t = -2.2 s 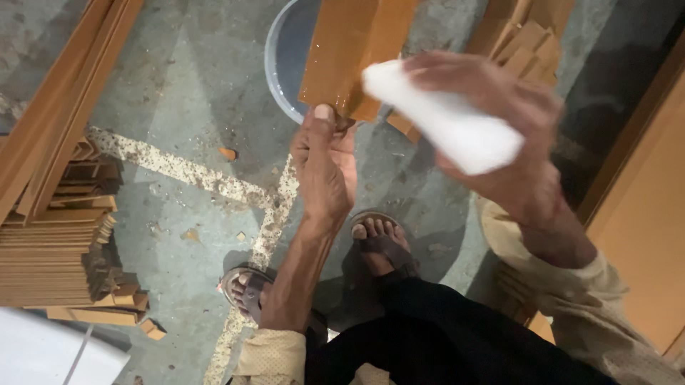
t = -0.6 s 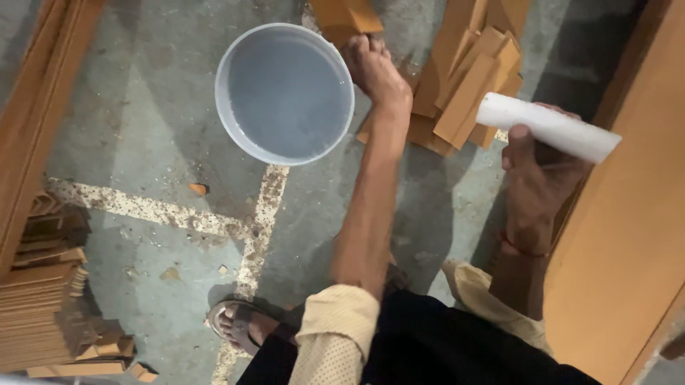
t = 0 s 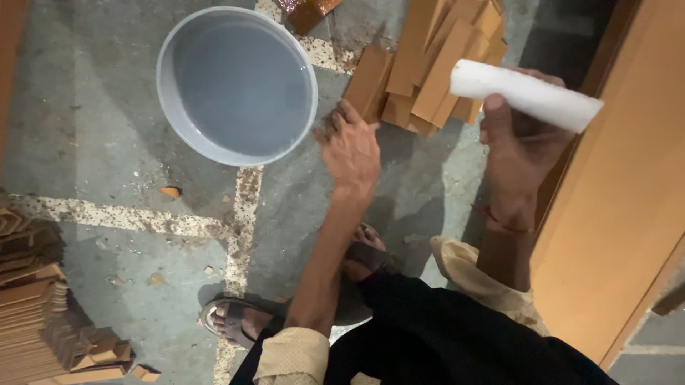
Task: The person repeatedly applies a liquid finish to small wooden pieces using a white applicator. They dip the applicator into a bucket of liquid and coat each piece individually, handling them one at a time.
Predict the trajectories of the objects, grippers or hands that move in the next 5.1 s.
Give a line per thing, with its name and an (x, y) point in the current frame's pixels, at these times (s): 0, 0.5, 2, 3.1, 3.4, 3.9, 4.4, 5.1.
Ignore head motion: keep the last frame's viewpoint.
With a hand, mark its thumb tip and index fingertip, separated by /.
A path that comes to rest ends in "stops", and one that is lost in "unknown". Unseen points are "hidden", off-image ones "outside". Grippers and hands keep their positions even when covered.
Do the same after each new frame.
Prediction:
white foam applicator: (524, 95) (449, 87) (416, 65) (444, 139) (425, 149) (406, 228) (415, 151) (388, 180)
short brown angled piece: (367, 83) (376, 112) (366, 171) (355, 182) (355, 181) (325, 165) (325, 165) (297, 148)
left hand: (372, 124)/(338, 100) (368, 136)/(355, 123) (323, 150)/(348, 150) (316, 168)/(340, 157) (314, 163)/(339, 161) (271, 160)/(300, 152) (268, 159)/(300, 147) (237, 147)/(273, 148)
right hand: (491, 94)/(513, 82) (405, 95)/(419, 74) (425, 78)/(426, 57) (416, 143)/(433, 123) (398, 156)/(403, 133) (410, 239)/(389, 216) (404, 166)/(386, 147) (385, 202)/(360, 174)

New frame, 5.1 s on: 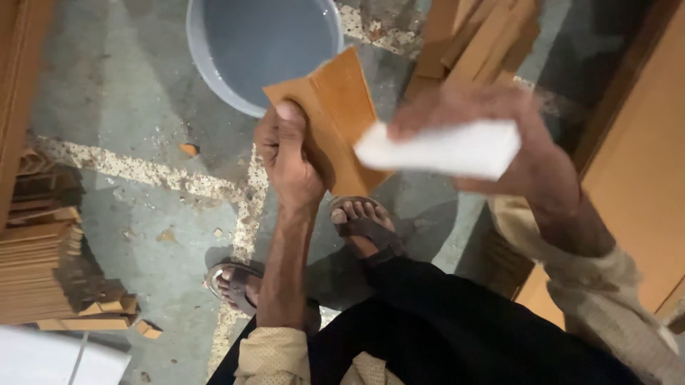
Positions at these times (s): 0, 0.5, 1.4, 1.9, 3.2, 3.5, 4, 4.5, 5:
white foam applicator: (439, 149) (559, 119) (545, 70) (476, 111) outside outside (311, 21) (452, 5) (497, 38)
short brown angled piece: (332, 123) (307, 71) (355, 80) (361, 67) (68, 51) (82, 36) (179, 28) (232, 41) (296, 62)
left hand: (285, 106)/(318, 113) (293, 120)/(285, 107) (360, 141)/(351, 117) (348, 149)/(352, 151) (84, 174)/(68, 105) (101, 157)/(99, 90) (178, 134)/(186, 97) (217, 138)/(223, 100) (276, 166)/(288, 138)
right hand: (431, 173)/(413, 138) (515, 132)/(527, 116) (507, 62)/(540, 36) (446, 115)/(459, 96) (269, 0)/outside outside (314, 55)/(325, 21) (434, 25)/(431, 11) (456, 52)/(493, 6)

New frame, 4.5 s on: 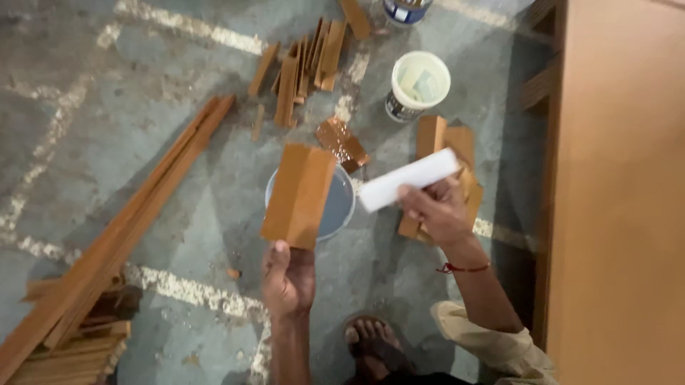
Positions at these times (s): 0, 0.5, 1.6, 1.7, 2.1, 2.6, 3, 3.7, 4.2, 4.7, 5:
white foam applicator: (408, 180) (425, 187) (450, 185) (439, 185) (414, 188) (443, 159) (369, 246) (411, 219) (409, 230) (418, 214) (436, 177)
short brown angled piece: (299, 196) (331, 203) (353, 210) (353, 211) (365, 217) (364, 209) (364, 200) (352, 208) stops
left hand: (279, 246)/(287, 225) (313, 262)/(322, 244) (344, 272)/(354, 270) (351, 272)/(357, 274) (360, 271)/(363, 245) (361, 264)/(360, 279) (357, 270)/(363, 254) (344, 262)/(354, 261) (332, 265)/(334, 280) (326, 262)/(334, 243) (329, 267)/(336, 253)
right hand: (401, 188)/(399, 183) (408, 193)/(419, 175) (428, 192)/(441, 175) (418, 187)/(430, 172) (393, 202)/(400, 182) (420, 171)/(426, 155) (367, 254)/(365, 227) (395, 230)/(391, 215) (401, 233)/(395, 223) (406, 217)/(406, 211) (418, 177)/(425, 165)

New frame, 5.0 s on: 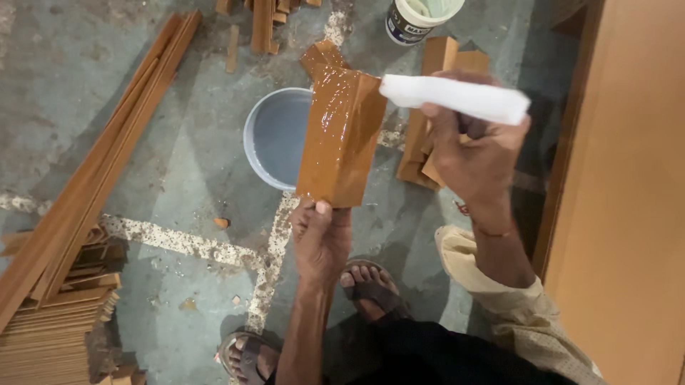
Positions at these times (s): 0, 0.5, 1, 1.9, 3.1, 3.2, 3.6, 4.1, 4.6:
white foam applicator: (454, 98) (473, 100) (428, 127) (414, 180) (390, 206) (399, 201) (391, 207) (411, 180) (427, 159)
short brown angled piece: (341, 138) (344, 141) (346, 138) (332, 130) (319, 126) (316, 130) (316, 130) (306, 132) (302, 130)
left hand: (321, 209)/(329, 194) (323, 211)/(327, 196) (333, 212)/(340, 218) (331, 201)/(337, 184) (307, 193)/(323, 181) (305, 194)/(324, 183) (305, 196)/(323, 183) (290, 198)/(304, 187) (283, 193)/(300, 187)
right hand: (429, 99)/(440, 82) (438, 111)/(449, 95) (411, 128)/(411, 110) (407, 183)/(392, 166) (387, 215)/(372, 186) (391, 206)/(378, 184) (378, 212)/(369, 184) (400, 184)/(399, 163) (407, 166)/(409, 149)

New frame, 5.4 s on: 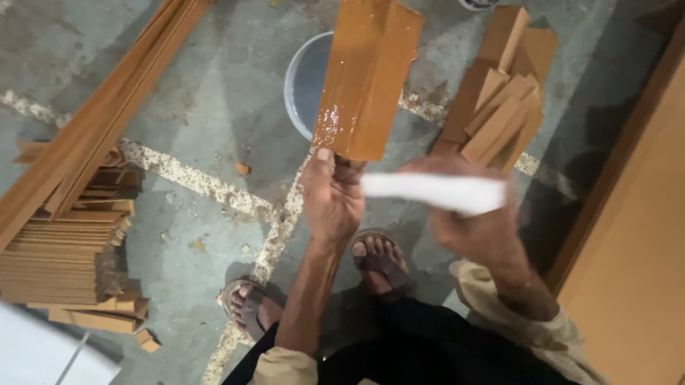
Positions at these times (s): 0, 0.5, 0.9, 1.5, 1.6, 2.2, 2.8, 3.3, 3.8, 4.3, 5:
white foam applicator: (433, 191) (428, 174) (489, 87) (477, 151) (479, 151) (604, 165) (574, 131) (396, 84) (359, 76) (398, 87) (482, 205)
short brown angled piece: (366, 81) (377, 83) (385, 92) (253, 58) (263, 58) (267, 80) stops
short brown angled piece: (493, 129) (493, 129) (493, 129) (493, 129) (493, 129) (493, 129) (511, 148) (442, 172) (418, 184) (403, 203) (428, 182)
left hand: (321, 149)/(344, 139) (322, 153)/(344, 147) (333, 161)/(352, 174) (227, 92)/(240, 82) (238, 94)/(258, 89) (442, 198)/(431, 188) (490, 165)/(477, 165) (428, 181)/(429, 169) (414, 194)/(417, 181) (393, 179)/(407, 199) (404, 176)/(417, 196)
right hand: (425, 180)/(404, 162) (428, 162)/(414, 145) (470, 90)/(477, 67) (457, 156)/(464, 142) (461, 156)/(465, 147) (595, 166)/(585, 166) (550, 134)/(545, 142) (401, 104)/(402, 81) (376, 72)/(378, 62) (414, 61)/(414, 67) (471, 206)/(478, 192)

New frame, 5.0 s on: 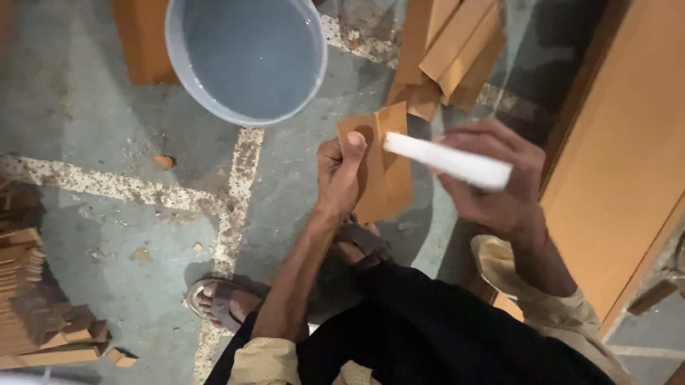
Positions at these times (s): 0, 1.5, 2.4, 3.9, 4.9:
white foam applicator: (447, 160) (462, 134) (497, 146) (534, 112) (502, 99)
short brown angled piece: (378, 164) (394, 165) (358, 148) (423, 74) (431, 85)
left hand: (355, 135)/(375, 153) (359, 144)/(381, 121) (303, 135)/(322, 152) (339, 155)/(337, 142) (362, 173)/(361, 153)
right hand: (436, 164)/(442, 147) (438, 140)/(453, 120) (470, 144)/(483, 121) (507, 112)/(568, 87) (479, 108)/(499, 99)

